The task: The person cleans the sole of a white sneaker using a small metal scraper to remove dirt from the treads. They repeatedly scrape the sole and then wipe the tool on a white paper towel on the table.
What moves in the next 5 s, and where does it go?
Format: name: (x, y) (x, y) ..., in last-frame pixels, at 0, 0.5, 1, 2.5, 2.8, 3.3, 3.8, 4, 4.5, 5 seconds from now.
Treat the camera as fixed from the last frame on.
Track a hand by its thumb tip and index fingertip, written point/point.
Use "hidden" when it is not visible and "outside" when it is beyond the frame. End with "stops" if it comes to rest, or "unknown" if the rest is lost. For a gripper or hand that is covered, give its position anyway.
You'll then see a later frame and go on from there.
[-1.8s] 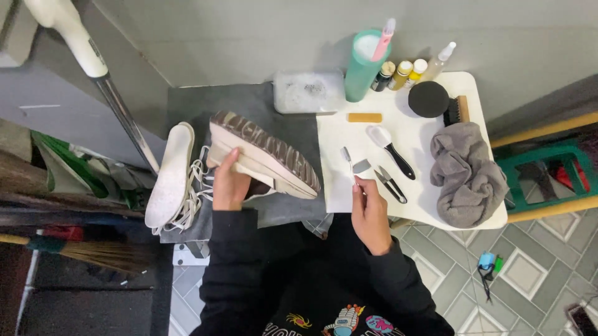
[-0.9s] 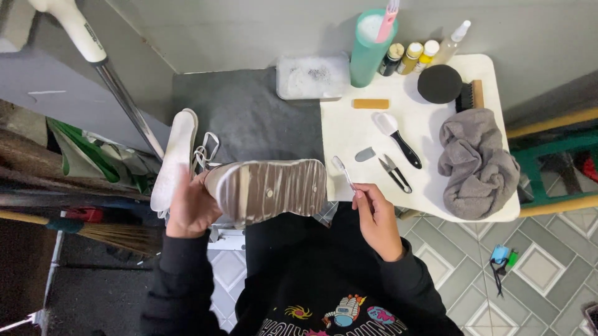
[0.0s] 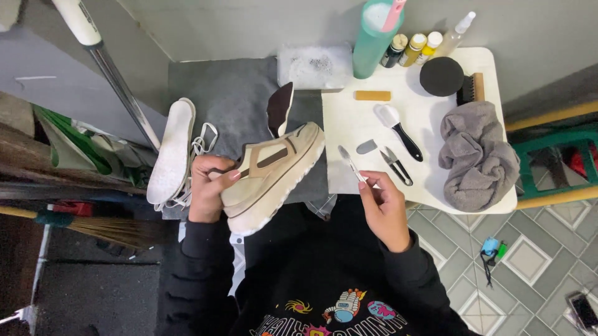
beige sneaker with brown sole: (273, 177) (271, 176) (271, 176) (267, 175) (263, 177) (262, 176) (260, 175) (259, 174) stops
small white toothbrush: (356, 171) (319, 189) (300, 207) (339, 139) (334, 145) (329, 148) (331, 145) (334, 140) (321, 145) (318, 144)
left hand: (241, 172)/(231, 174) (239, 173)/(231, 184) (237, 172)/(231, 182) (225, 175)/(220, 177) (222, 175)/(216, 178) (220, 175)/(214, 178) (220, 177)/(213, 181) (216, 175)/(211, 177) (218, 174)/(213, 171) (218, 170)/(217, 164)
right hand: (364, 183)/(360, 174) (328, 202)/(324, 205) (313, 213)/(313, 221) (346, 148)/(343, 145) (338, 155)/(333, 154) (338, 161)/(334, 165) (339, 159)/(335, 159) (338, 153)/(333, 154) (326, 159)/(322, 161) (322, 158)/(317, 158)

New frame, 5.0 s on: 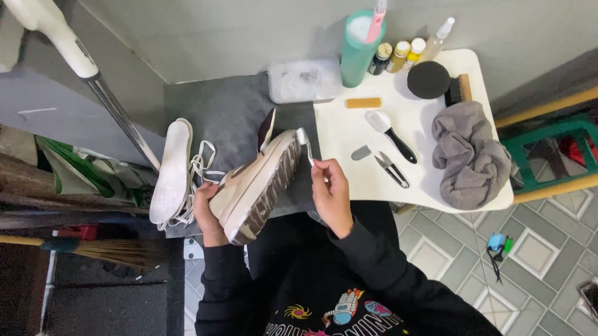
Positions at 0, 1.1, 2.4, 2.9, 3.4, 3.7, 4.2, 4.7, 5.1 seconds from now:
beige sneaker with brown sole: (256, 185) (266, 190) (272, 162) (277, 168) (282, 174) (286, 176) (281, 174) (276, 180) (264, 174)
small white toothbrush: (310, 156) (320, 193) (315, 168) (319, 166) (337, 178) (332, 183) (316, 196) (316, 182) (323, 163)
left hand: (215, 188)/(214, 182) (226, 163)/(232, 166) (233, 126)/(234, 136) (246, 133)/(250, 137) (260, 140)/(269, 149) (264, 141)/(273, 149) (251, 143)/(263, 148) (232, 158)/(241, 163) (213, 152)/(218, 163)
right hand: (316, 169)/(311, 169) (322, 202)/(321, 201) (321, 172)/(317, 169) (336, 180)/(331, 184) (361, 195)/(362, 197) (362, 199)/(362, 200) (348, 211)/(342, 205) (325, 203)/(321, 202) (330, 178)/(326, 175)

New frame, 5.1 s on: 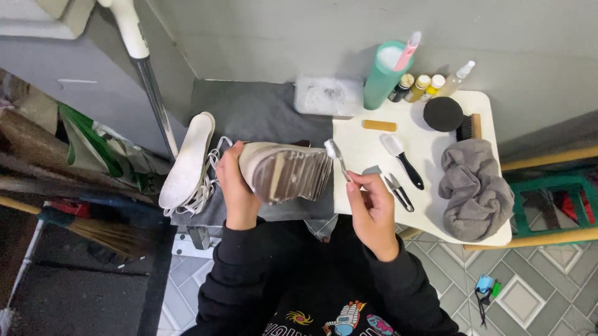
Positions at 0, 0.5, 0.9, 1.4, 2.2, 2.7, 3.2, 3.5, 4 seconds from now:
beige sneaker with brown sole: (285, 172) (279, 166) (280, 167) (277, 164) (275, 163) (274, 166) stops
small white toothbrush: (344, 169) (305, 192) (317, 170) (315, 170) (321, 192) (318, 200) (314, 205) (318, 168) (330, 171)
left hand: (242, 143)/(243, 154) (232, 138)/(237, 151) (231, 138)/(236, 154) (230, 138)/(235, 155) (223, 141)/(232, 155) (221, 144)/(228, 158) (221, 143)/(229, 157) (221, 143)/(229, 160) (220, 142)/(231, 152)
right hand: (349, 184)/(345, 181) (312, 201)/(310, 205) (322, 184)/(320, 188) (319, 185)/(317, 191) (329, 203)/(325, 208) (327, 209)/(325, 216) (323, 211)/(321, 217) (324, 181)/(321, 183) (334, 183)/(331, 188)

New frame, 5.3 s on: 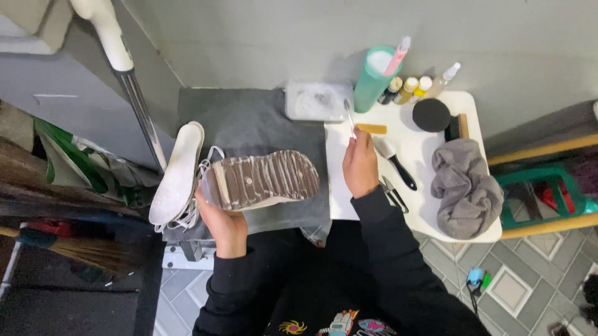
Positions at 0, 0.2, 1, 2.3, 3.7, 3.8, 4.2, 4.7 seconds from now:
beige sneaker with brown sole: (261, 180) (260, 178) (262, 176) (269, 175) (269, 194) (268, 193) (269, 195) (272, 197)
small white toothbrush: (352, 124) (353, 126) (359, 125) (331, 100) (330, 124) (329, 128) (333, 133) (325, 177)
left hand: (201, 180)/(210, 168) (199, 180)/(209, 169) (204, 175)/(215, 162) (213, 181)/(235, 162) (217, 213)/(235, 190) (216, 213)/(235, 190) (218, 216)/(240, 194) (220, 219)/(237, 197)
right hand: (352, 142)/(353, 135) (352, 142)/(354, 134) (363, 138)/(361, 131) (342, 105)/(335, 106) (336, 143)/(334, 131) (336, 141)/(335, 128) (338, 147)/(338, 134) (338, 187)/(330, 179)

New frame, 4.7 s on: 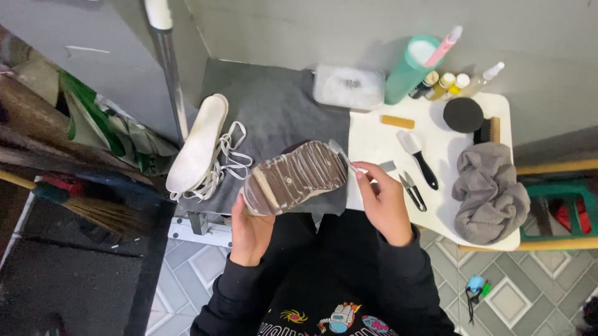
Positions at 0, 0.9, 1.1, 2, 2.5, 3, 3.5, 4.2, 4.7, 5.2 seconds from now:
beige sneaker with brown sole: (292, 177) (293, 179) (291, 182) (294, 184) (301, 183) (301, 180) (295, 173) (292, 173) (304, 174) (317, 162)
small white toothbrush: (349, 163) (310, 197) (333, 182) (309, 187) (311, 195) (307, 204) (296, 189) (312, 181) (332, 197) (347, 180)
left hand: (239, 192)/(258, 173) (242, 200)/(259, 176) (241, 204)/(253, 180) (244, 203)/(263, 181) (252, 203)/(269, 178) (252, 196)/(272, 174) (250, 185)/(262, 173) (252, 179)/(267, 162) (261, 175)/(278, 160) (270, 164)/(287, 149)
right hand: (362, 175)/(354, 166) (325, 218)/(319, 212) (340, 201)/(335, 189) (317, 207)/(312, 197) (322, 215)/(313, 203) (325, 212)/(319, 208) (309, 203)/(307, 207) (327, 201)/(321, 197) (348, 200)/(350, 209) (358, 203)/(355, 209)

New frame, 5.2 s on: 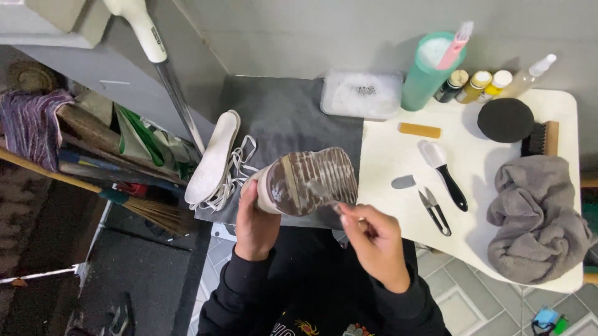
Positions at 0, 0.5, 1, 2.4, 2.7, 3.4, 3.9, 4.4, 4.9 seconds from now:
beige sneaker with brown sole: (305, 181) (300, 182) (290, 189) (290, 198) stops
small white toothbrush: (332, 203) (328, 207) (314, 220) (325, 225) (340, 203) (334, 193) (336, 179) (334, 186) (290, 226)
left hand: (254, 183)/(275, 168) (244, 187)/(263, 172) (238, 194)/(258, 179) (234, 212)/(258, 189) (236, 211)/(257, 193) (234, 212)/(259, 190) (242, 211)/(256, 196) stops
right hand: (341, 228)/(340, 234) (331, 226)/(329, 231) (323, 235)/(322, 241) (333, 239)/(332, 241) (340, 220)/(338, 221) (338, 210)/(335, 212) (342, 194)/(335, 195) (329, 202)/(327, 203) (294, 241)/(296, 246)

